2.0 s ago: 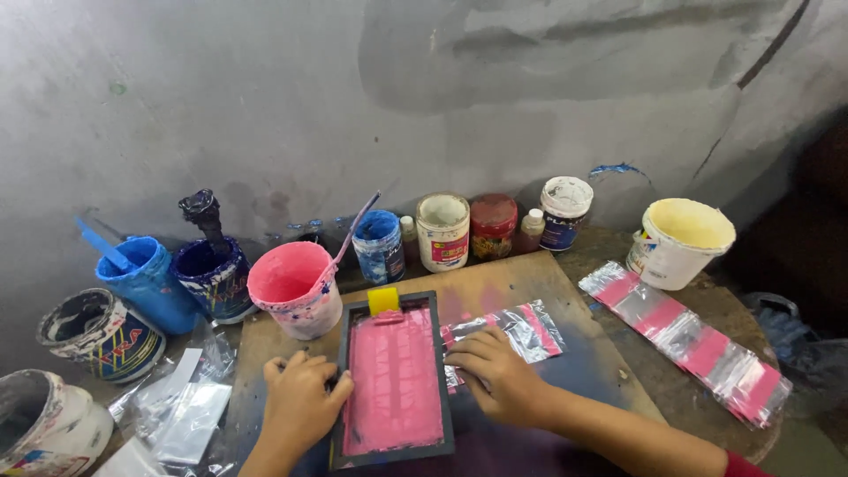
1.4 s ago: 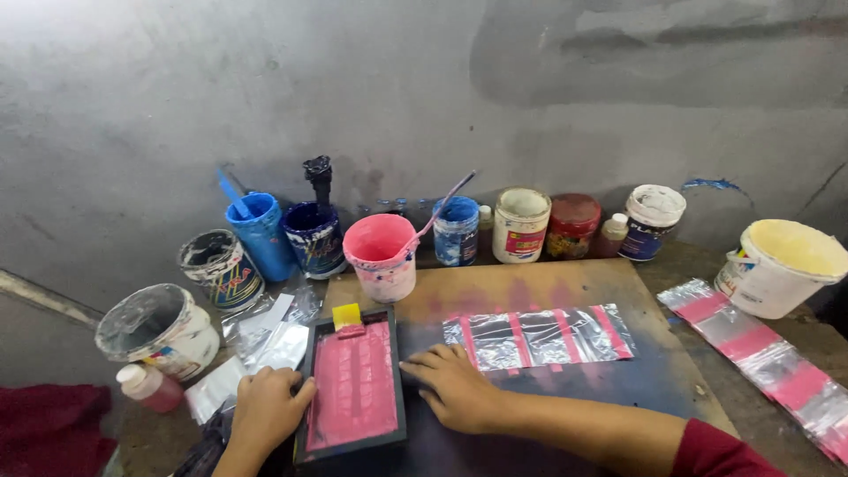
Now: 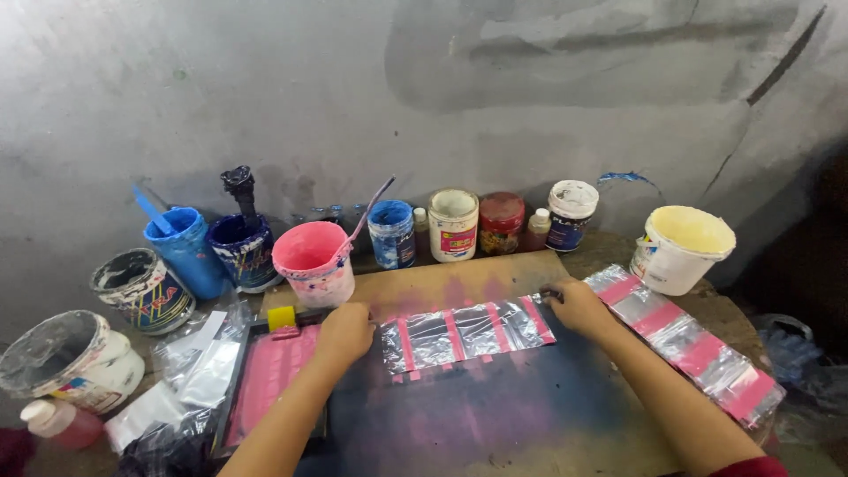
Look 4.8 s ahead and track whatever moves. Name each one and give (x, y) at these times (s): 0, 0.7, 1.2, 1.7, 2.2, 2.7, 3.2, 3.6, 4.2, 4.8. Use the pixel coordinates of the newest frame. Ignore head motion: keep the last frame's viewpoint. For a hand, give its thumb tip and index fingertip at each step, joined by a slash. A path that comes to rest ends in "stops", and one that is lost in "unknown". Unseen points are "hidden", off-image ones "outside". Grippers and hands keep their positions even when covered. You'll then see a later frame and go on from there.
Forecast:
clear plastic strip with pink stripes: (466, 334) (463, 336) (549, 319) (669, 333) (668, 340) (660, 324) (683, 335) stops
dark crumpled rag: (170, 452) (170, 452) (170, 452) (170, 452) (170, 452) (170, 452) (170, 452) (264, 393) (166, 438) (216, 305)
left hand: (368, 323)/(366, 322) (381, 328)/(376, 321) (464, 264)/(458, 257) (606, 253)/(610, 249) (596, 252)/(604, 248) (581, 259)/(585, 247) (414, 336)/(414, 313) (268, 407)/(231, 383) (166, 452)/(152, 456) (249, 325)/(219, 303)
right hand: (547, 300)/(543, 292) (543, 299)/(543, 296) (666, 344)/(664, 338) (788, 390)/(787, 387) (786, 391)/(777, 394) (740, 367)/(749, 351) (503, 335)/(498, 322) (309, 379)/(291, 376) (204, 434)/(171, 424) (261, 328)/(228, 286)

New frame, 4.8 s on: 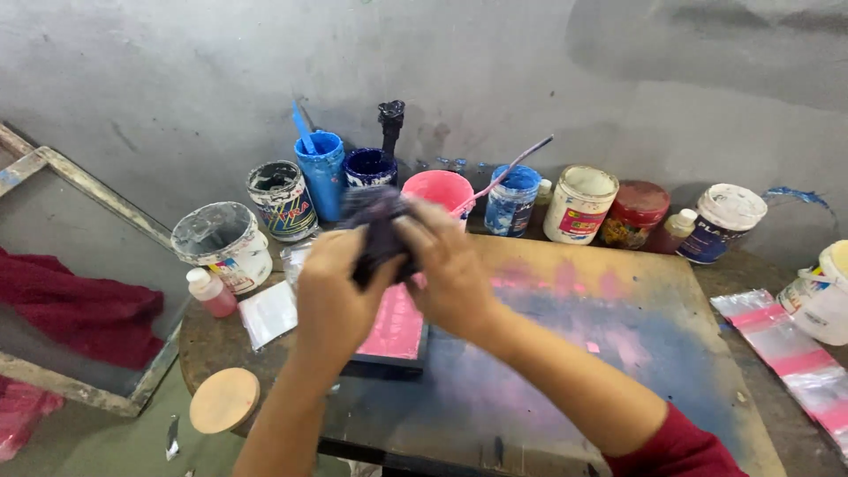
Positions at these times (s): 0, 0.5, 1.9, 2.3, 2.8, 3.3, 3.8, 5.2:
dark crumpled rag: (380, 233) (659, 274) (685, 297) (632, 301) (613, 273) (620, 280) (629, 287) (634, 293)
left hand: (400, 259)/(379, 232) (279, 366)/(315, 319) (543, 341)/(552, 333) (546, 335)/(556, 331) (544, 332)/(556, 329) (546, 345)/(553, 332) (547, 348)/(556, 330) (545, 337)/(558, 324)
right hand: (401, 264)/(394, 218) (677, 278)/(667, 226) (659, 304)/(653, 292) (605, 310)/(586, 298) (594, 281)/(580, 274) (585, 279)/(582, 271) (587, 286)/(581, 281) (589, 295)/(586, 293)

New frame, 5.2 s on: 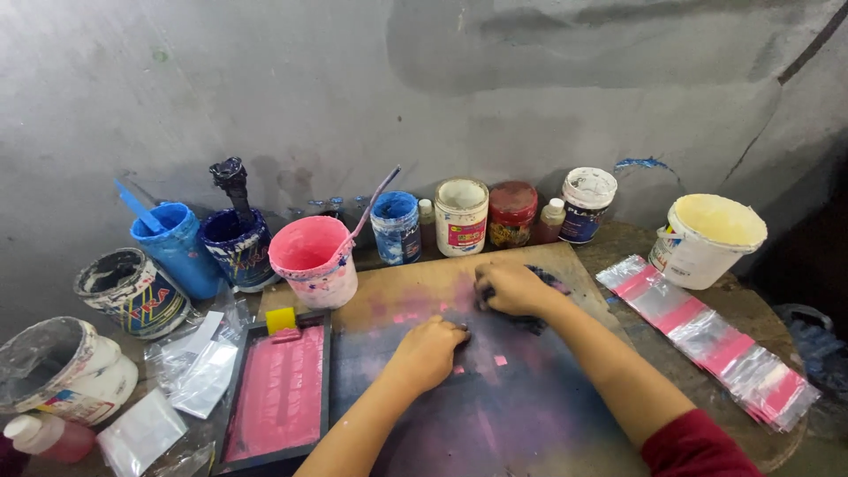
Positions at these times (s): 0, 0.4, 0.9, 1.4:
dark crumpled rag: (521, 294) (522, 290) (521, 293) (555, 349)
left hand: (453, 361)/(464, 342) (449, 342)/(465, 342) (447, 342)/(464, 342) (456, 352)/(460, 344)
right hand: (487, 304)/(484, 302) (488, 291)/(486, 284) (483, 310)/(478, 299) (518, 377)/(514, 376)

